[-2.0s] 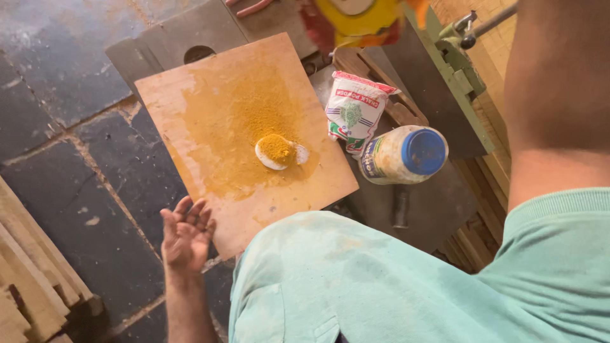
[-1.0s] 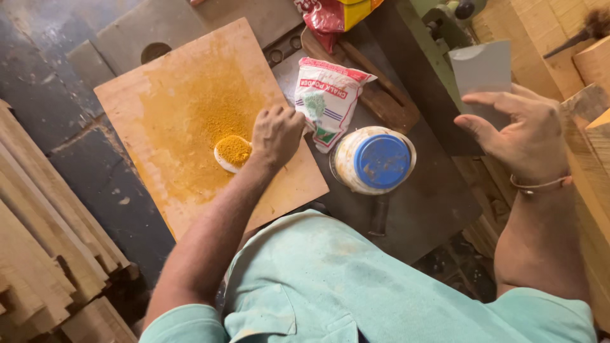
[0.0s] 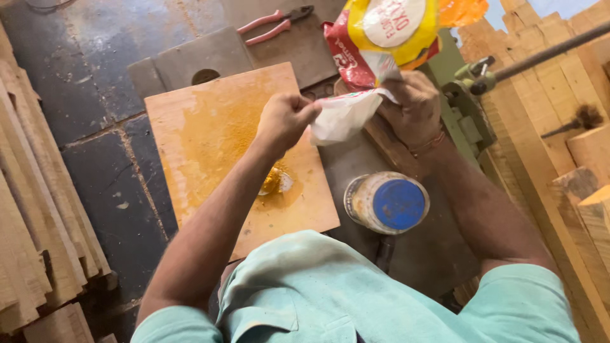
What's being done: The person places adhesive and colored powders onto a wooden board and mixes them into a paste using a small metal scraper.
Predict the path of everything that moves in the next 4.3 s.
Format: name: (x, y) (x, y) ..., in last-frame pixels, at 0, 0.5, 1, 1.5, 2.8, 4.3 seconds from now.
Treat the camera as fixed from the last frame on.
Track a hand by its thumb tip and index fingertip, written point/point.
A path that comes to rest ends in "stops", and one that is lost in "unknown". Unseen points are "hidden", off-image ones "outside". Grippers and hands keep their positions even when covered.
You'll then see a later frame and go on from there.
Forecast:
white chalk powder bag: (345, 114) (320, 158) (172, 158) (162, 176) (351, 111) (512, 147)
small metal scraper: (386, 72) (363, 113) (194, 85) (193, 119) (348, 58) (470, 206)
left hand: (318, 112)/(314, 117) (270, 140)/(319, 146) (163, 204)/(167, 172) (162, 206)/(122, 176) (300, 143)/(312, 148) outside
right hand: (378, 99)/(380, 88) (344, 132)/(333, 112) (204, 137)/(200, 104) (215, 141)/(218, 137) (341, 70)/(348, 66) (470, 223)/(490, 215)

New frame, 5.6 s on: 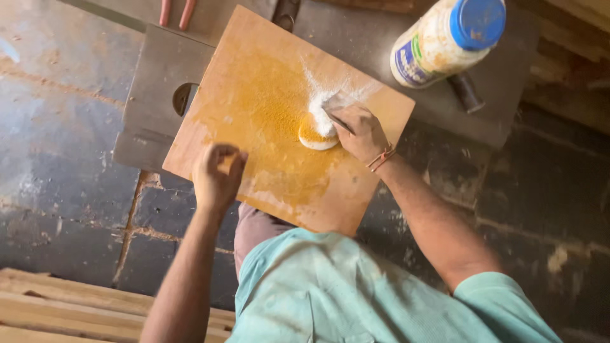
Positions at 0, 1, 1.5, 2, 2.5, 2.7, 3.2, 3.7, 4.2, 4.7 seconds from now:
small metal scraper: (337, 119) (318, 112) (303, 127) (301, 109) (305, 112) (314, 118) (317, 108) (308, 94) (308, 104) (314, 118)
left hand: (244, 153)/(234, 150) (229, 102)/(223, 98) stops
right hand: (339, 117)/(334, 109) (314, 116)/(318, 112) (310, 128)/(313, 124) (308, 120)/(306, 104) (311, 113)/(305, 101) (320, 124)/(311, 115) (322, 110)/(315, 98) (311, 111)/(310, 94) (312, 111)/(310, 98) (314, 123)/(307, 114)

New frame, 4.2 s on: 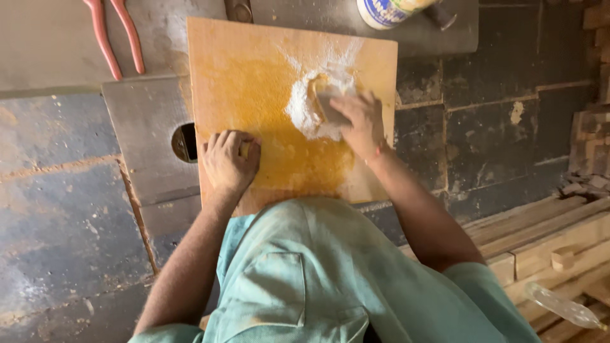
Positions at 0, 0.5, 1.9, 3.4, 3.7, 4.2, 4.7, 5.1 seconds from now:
small metal scraper: (332, 107) (343, 119) (336, 116) (325, 113) (333, 89) (348, 109) (342, 122) (342, 126)
left hand: (256, 139)/(248, 139) (256, 139)/(248, 139) (257, 137)/(249, 137) (257, 137)/(250, 137) (255, 138)/(252, 138) (257, 139)/(250, 138) (258, 138)/(250, 139) (274, 144)/(266, 143)
right hand: (337, 112)/(333, 101) (344, 124)/(336, 118) (342, 109)/(336, 105) (331, 117)/(334, 101) (339, 110)/(338, 96) (353, 109)/(355, 109) (345, 121)/(340, 115) (349, 125)/(350, 127)

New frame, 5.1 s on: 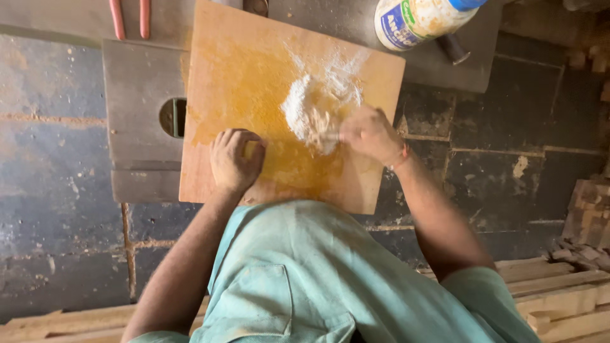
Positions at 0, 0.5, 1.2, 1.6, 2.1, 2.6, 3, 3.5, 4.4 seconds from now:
small metal scraper: (335, 136) (337, 146) (332, 121) (335, 142) (328, 133) (339, 138) (330, 122) (342, 108) (365, 102)
left hand: (261, 143)/(254, 140) (263, 136)/(257, 137) (264, 136)/(258, 138) (264, 135)/(257, 137) (278, 142)/(251, 105) stops
right hand: (342, 137)/(342, 139) (346, 141)/(337, 129) (343, 126)/(332, 112) (343, 137)/(345, 138) (343, 134)/(327, 118) (353, 141)/(336, 124) (347, 126)/(325, 109) (345, 117)/(356, 108) (368, 109)/(367, 105)

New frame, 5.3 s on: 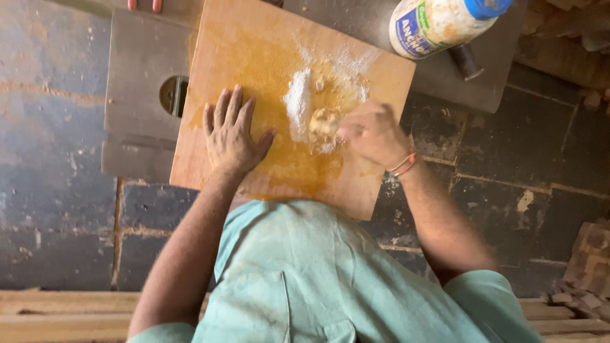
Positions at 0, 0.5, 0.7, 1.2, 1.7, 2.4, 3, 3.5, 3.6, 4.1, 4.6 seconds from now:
small metal scraper: (334, 128) (332, 120) (360, 95) (356, 100) (333, 141) (324, 137) (363, 97) (339, 140) (344, 107) (353, 112) (357, 129)
right hand: (339, 129)/(339, 131) (336, 120)/(343, 117) (350, 103)/(358, 101) (347, 108)/(352, 104) (344, 146)/(331, 130) (344, 142)/(327, 124) (358, 108)/(365, 99) (357, 147)/(334, 132) (357, 126)/(343, 106) (360, 125)/(348, 107) (363, 142)/(351, 133)

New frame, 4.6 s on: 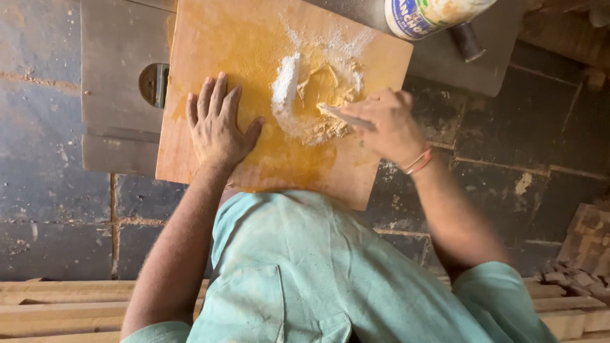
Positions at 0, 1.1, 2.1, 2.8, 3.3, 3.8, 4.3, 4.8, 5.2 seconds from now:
small metal scraper: (346, 118) (322, 92) (329, 101) (317, 141) (318, 125) (353, 128) (297, 108) (304, 120) (307, 120)
right hand: (352, 131)/(339, 123) (331, 106)/(323, 79) (342, 109)/(327, 100) (330, 158)/(320, 134) (335, 124)/(327, 116) (365, 134)/(361, 123) (318, 114)/(294, 99) (322, 127)/(309, 125) (324, 128)/(311, 124)

